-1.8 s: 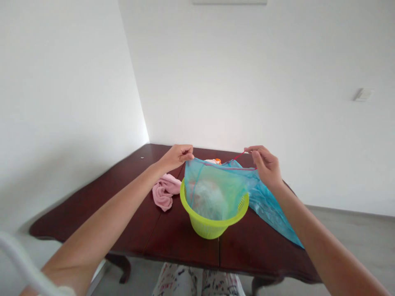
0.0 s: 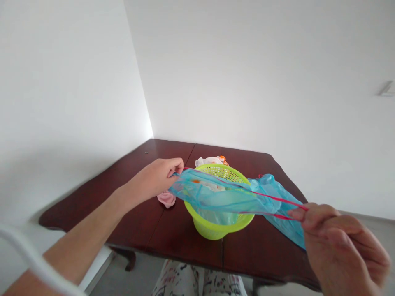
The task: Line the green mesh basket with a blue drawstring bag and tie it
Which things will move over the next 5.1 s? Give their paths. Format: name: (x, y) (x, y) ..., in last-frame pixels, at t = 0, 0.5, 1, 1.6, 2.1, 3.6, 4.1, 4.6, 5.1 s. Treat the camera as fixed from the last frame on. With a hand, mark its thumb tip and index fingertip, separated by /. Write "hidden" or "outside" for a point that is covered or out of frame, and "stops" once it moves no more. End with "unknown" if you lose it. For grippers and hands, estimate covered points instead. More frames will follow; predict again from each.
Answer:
blue drawstring bag filled with trash: (217, 198) (219, 200) (224, 198) (221, 191) (221, 193) (221, 201) (229, 192) (225, 189) (221, 197)
left hand: (180, 178)/(177, 176) (189, 192)/(180, 189) (175, 156)/(181, 146) (178, 151)/(188, 138) (191, 157)/(197, 133) (178, 158)/(178, 167) (167, 151)/(169, 143) (178, 152)/(189, 140) (161, 155)/(149, 134)
right hand: (327, 228)/(320, 239) (307, 239)/(307, 253) (342, 245)/(335, 264) (359, 250)/(350, 268) (335, 239)/(326, 257) (275, 191)/(280, 200) (302, 186)/(301, 164) (305, 174)/(279, 158) (296, 177)/(278, 172)

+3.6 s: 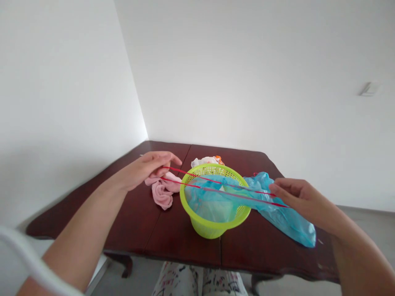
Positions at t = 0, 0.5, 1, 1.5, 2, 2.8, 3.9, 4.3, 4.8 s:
blue drawstring bag filled with trash: (217, 200) (225, 191) (221, 188) (217, 196) (217, 195) (225, 208) (236, 205) (218, 206) (225, 224)
left hand: (174, 160)/(175, 168) (163, 153)/(165, 145) (174, 154)/(185, 141) (157, 157)/(144, 136) (132, 141)/(157, 134) (208, 174)/(180, 128) (230, 190)/(234, 149) (185, 156)/(194, 142) (246, 222)/(232, 177)
right hand: (268, 187)/(273, 196) (292, 182)/(291, 161) (294, 171)/(271, 156) (287, 174)/(271, 170) (336, 189)/(327, 220) (288, 176)/(308, 135) (287, 149)/(287, 111) (294, 148)/(280, 138) (243, 170)/(224, 152)

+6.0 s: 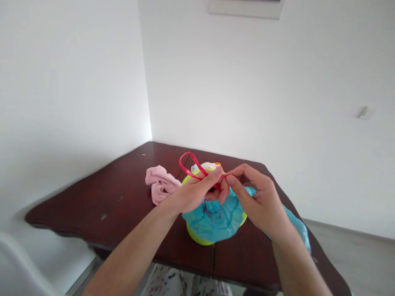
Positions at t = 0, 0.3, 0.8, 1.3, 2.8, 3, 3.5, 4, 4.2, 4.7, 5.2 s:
blue drawstring bag filled with trash: (216, 218) (221, 211) (220, 202) (234, 225) (234, 211) (227, 213) (219, 211) (216, 197) (237, 150) (236, 163) (236, 168)
left hand: (224, 166)/(221, 202) (219, 160)/(235, 180) (214, 153)/(227, 168) (234, 180)/(240, 194) (205, 188)/(227, 175) (219, 193)/(229, 187) (229, 209)/(229, 211) (167, 198)/(172, 186) (173, 200)/(170, 188) (169, 199)/(163, 188) (167, 190)/(157, 174)
right hand: (227, 175)/(225, 187) (271, 165)/(263, 175) (244, 232)/(242, 237) (244, 201)/(234, 185) (255, 183)/(251, 194) (257, 190)/(252, 200) (224, 213)/(225, 204) (234, 189)/(240, 168) (248, 137)/(282, 103) (243, 160)/(244, 149) unknown

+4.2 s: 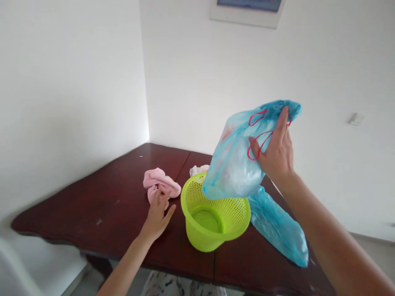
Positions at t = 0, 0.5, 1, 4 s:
blue drawstring bag filled with trash: (242, 155) (237, 166) (236, 171) (236, 171)
pink cloth: (160, 184) (160, 184) (164, 184) (225, 190)
green mesh basket: (214, 214) (214, 214) (214, 214) (215, 204)
left hand: (172, 203)/(169, 191) (167, 202)/(162, 191) (166, 193)/(155, 177) (208, 223)/(191, 200)
right hand: (250, 141)/(284, 109) (242, 163)/(243, 152) unknown

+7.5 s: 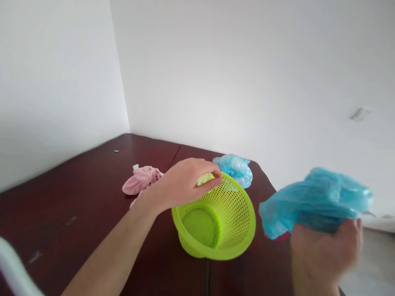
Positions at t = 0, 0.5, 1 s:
empty blue drawstring bag: hidden (246, 157) (215, 177)
left hand: (223, 180)/(220, 181) (220, 161)/(226, 150) (210, 145)/(206, 142)

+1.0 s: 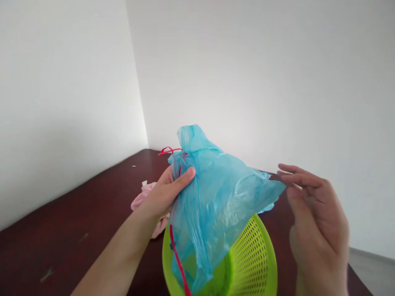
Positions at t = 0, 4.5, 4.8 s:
empty blue drawstring bag: (216, 201) (185, 200) (183, 214)
left hand: (197, 168)/(201, 161) (112, 138)/(126, 128) (125, 148)/(145, 135)
right hand: (290, 186)/(284, 182) (239, 200)/(235, 204) (221, 230)/(223, 235)

